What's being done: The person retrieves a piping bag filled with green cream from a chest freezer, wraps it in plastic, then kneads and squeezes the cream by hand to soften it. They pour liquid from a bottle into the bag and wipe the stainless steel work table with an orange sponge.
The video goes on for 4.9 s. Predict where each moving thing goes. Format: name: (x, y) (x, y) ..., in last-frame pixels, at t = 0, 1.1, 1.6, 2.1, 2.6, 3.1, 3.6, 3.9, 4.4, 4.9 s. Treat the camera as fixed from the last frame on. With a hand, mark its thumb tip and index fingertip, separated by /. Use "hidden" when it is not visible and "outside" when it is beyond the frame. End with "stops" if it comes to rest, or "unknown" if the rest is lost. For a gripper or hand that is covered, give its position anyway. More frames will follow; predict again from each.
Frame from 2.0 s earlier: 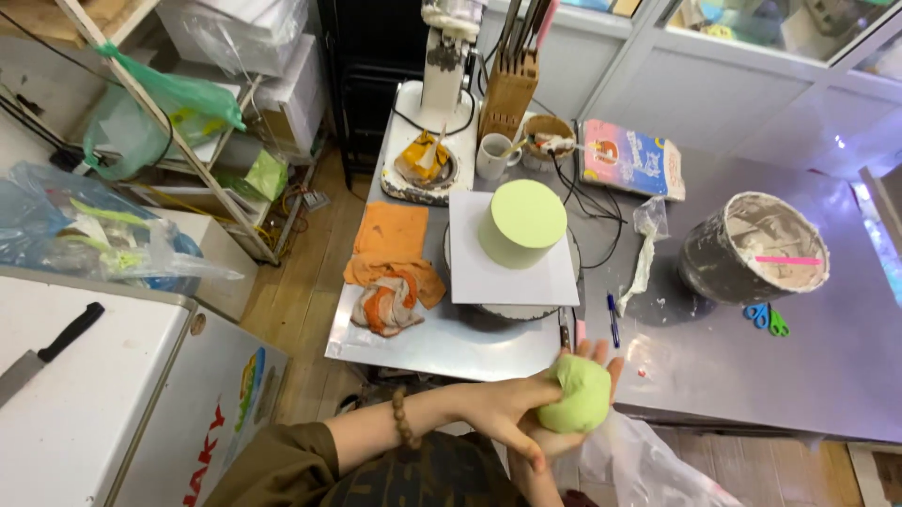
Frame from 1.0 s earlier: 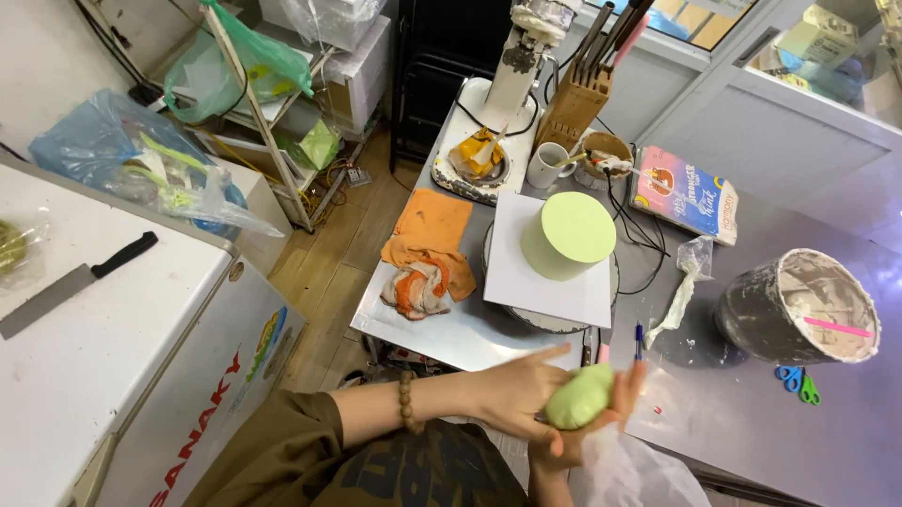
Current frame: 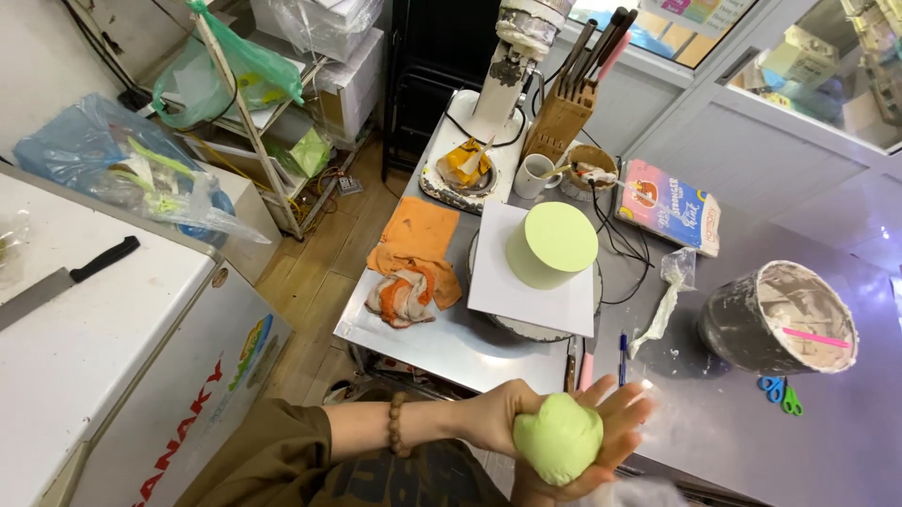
piping bag of green cream: (558, 438) (498, 390) (563, 399) (565, 402) (589, 439) (576, 421) (528, 386) (505, 367) (640, 487) outside
left hand: (540, 480)/(559, 445) (498, 387)/(506, 370) (546, 463)/(564, 412) (547, 443)/(570, 405) (529, 486)/(536, 458) (526, 473)/(527, 451) (504, 441)/(507, 412) (497, 399)/(513, 376) (624, 462)/(656, 445) outside
right hand: (607, 477)/(642, 420) (512, 422)/(531, 382) (592, 404)/(604, 365) (603, 413)/(611, 367) (675, 440)/(683, 384) (654, 415)/(644, 364) (576, 365)/(589, 323) (547, 382)/(553, 344) outside outside

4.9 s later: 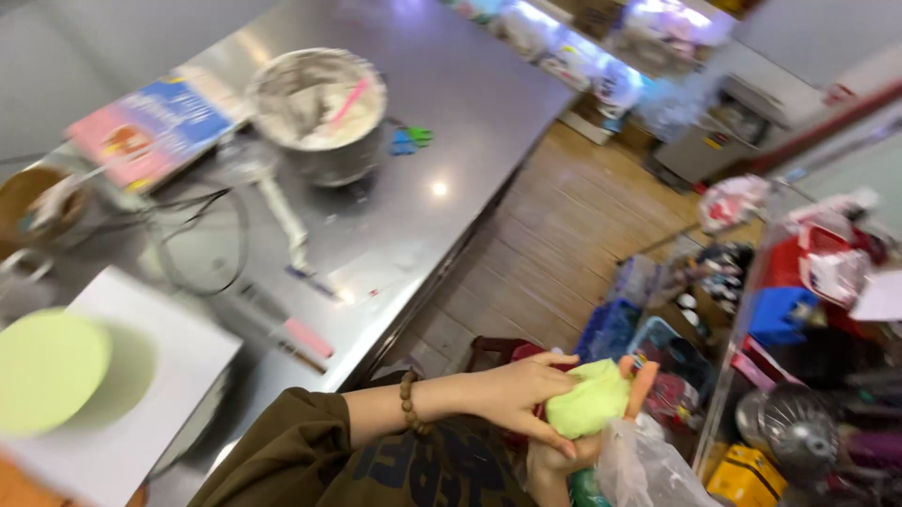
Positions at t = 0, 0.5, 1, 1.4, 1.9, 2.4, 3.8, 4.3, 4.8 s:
piping bag of green cream: (589, 400) (687, 300) (675, 181) (668, 104) (703, 143) (693, 204) (678, 160) (589, 194) (641, 166)
left hand: (561, 465)/(584, 414) (613, 271)/(631, 265) (704, 131)/(700, 128) (681, 66)/(669, 81) (701, 116)/(681, 120) (675, 184)/(664, 188) (677, 179)/(677, 173) (586, 216)/(591, 209) unknown
right hand: (634, 420)/(650, 377) (801, 342)/(744, 346) (651, 195)/(652, 199) (705, 162)/(715, 155) (730, 145)/(708, 147) (732, 223)/(713, 224) (727, 220)/(721, 225) (703, 268)/(707, 285) (729, 249)/(733, 268)

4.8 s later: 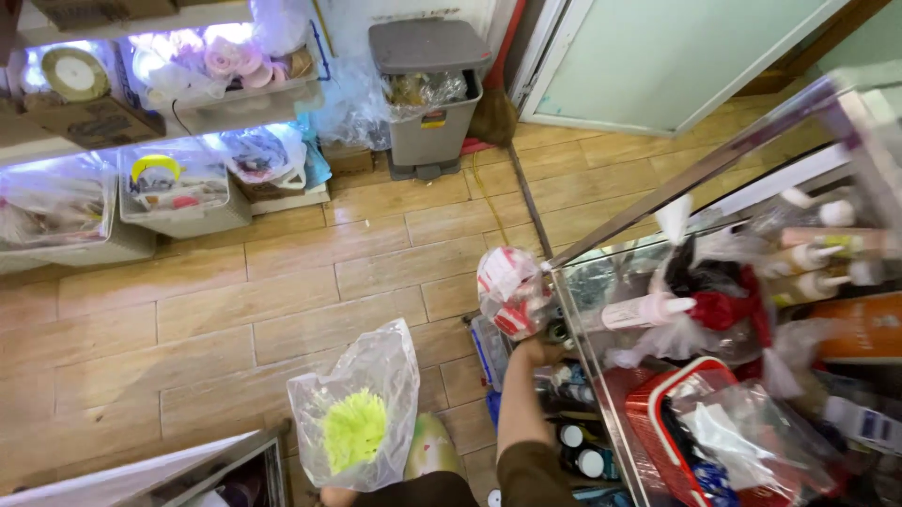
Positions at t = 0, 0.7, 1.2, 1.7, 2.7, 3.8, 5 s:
piping bag of green cream: (363, 446) (402, 407) (392, 483) (395, 505) (499, 392) (397, 281) outside
food coloring bottle: hidden outside outside outside outside (594, 412) hidden
right hand: (548, 320)/(569, 336) outside outside outside outside/(644, 464) (572, 421)/(604, 397) outside

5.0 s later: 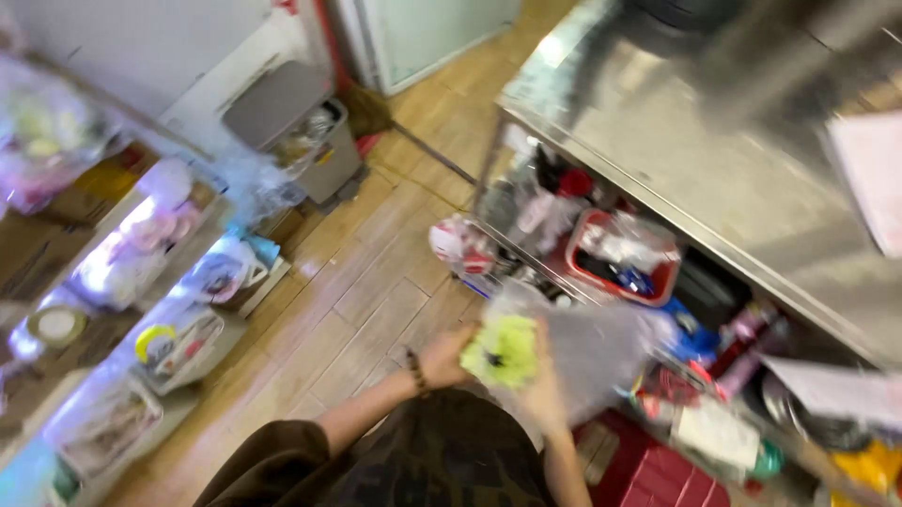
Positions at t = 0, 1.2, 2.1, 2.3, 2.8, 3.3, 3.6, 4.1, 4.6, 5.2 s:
piping bag of green cream: (505, 351) outside hidden hidden outside outside outside outside outside outside
left hand: (484, 363)/(486, 324) outside outside outside outside outside outside outside outside outside
right hand: (525, 356)/(545, 320) outside outside outside outside unknown

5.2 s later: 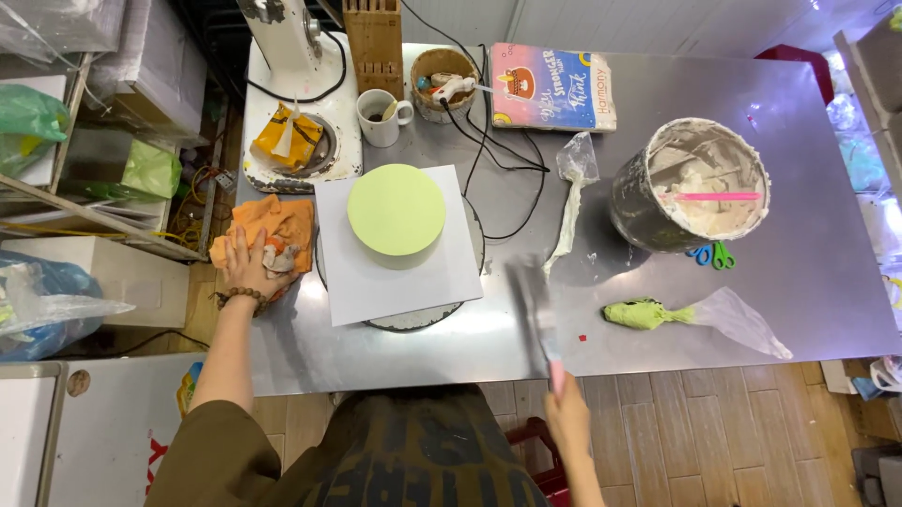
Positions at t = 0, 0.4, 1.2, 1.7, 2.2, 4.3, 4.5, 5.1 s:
orange and white cloth: (273, 256) (271, 258) (275, 258) (279, 249) (279, 249) (272, 223) (256, 251) (140, 314)
pink-handled spatula: (551, 352) (597, 303) (597, 305) hidden hidden hidden (458, 310) (225, 371)
wooden-handled spatula: (540, 345) (587, 306) (594, 342) hidden hidden hidden hidden (222, 438)
piping bag with white cream residue: (571, 206) (571, 206) (597, 207) (345, 222) outside outside stops
left hand: (299, 278)/(262, 226) (297, 279)/(259, 229) (299, 275)/(262, 226) (253, 376)/(193, 354) outside (288, 240)/(265, 212) (252, 257)/(235, 238) (140, 313)/(126, 296)
right hand: (553, 391)/(561, 370) (588, 329)/(606, 322) (589, 272)/(585, 271) (343, 306)/(334, 292) outside unknown

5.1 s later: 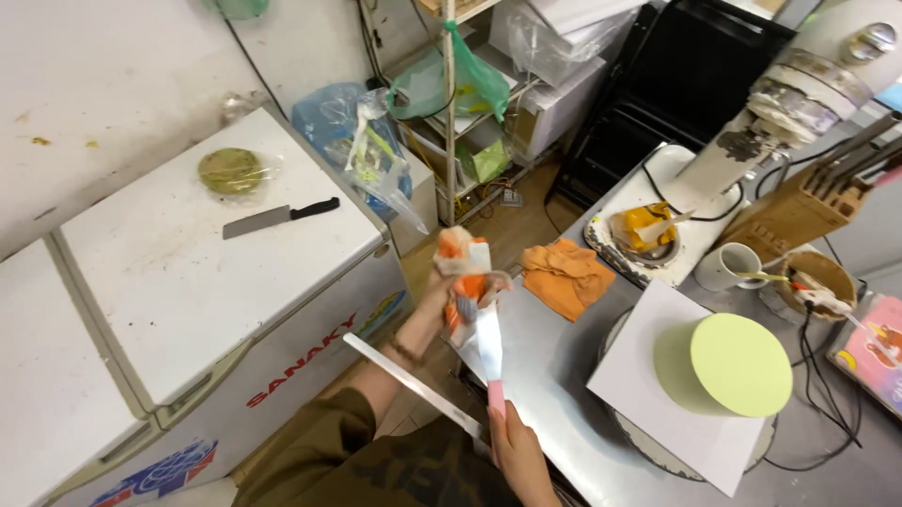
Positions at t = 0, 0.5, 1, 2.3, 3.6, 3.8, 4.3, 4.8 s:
orange and white cloth: (468, 282) (520, 280) (460, 276) (577, 492) outside outside (777, 465) outside
pink-handled spatula: (493, 373) (514, 389) (541, 415) (559, 371) stops
wooden-handled spatula: (458, 415) (475, 405) (517, 414) (556, 392) stops
left hand: (468, 280)/(466, 261) (520, 274)/(509, 244) (461, 264)/(464, 257) outside/(591, 466) outside/(694, 474) outside/(717, 496) (776, 486)/(792, 462) outside
right hand: (497, 411)/(495, 419) (494, 432)/(493, 416) (518, 441)/(514, 439) outside outside outside outside outside

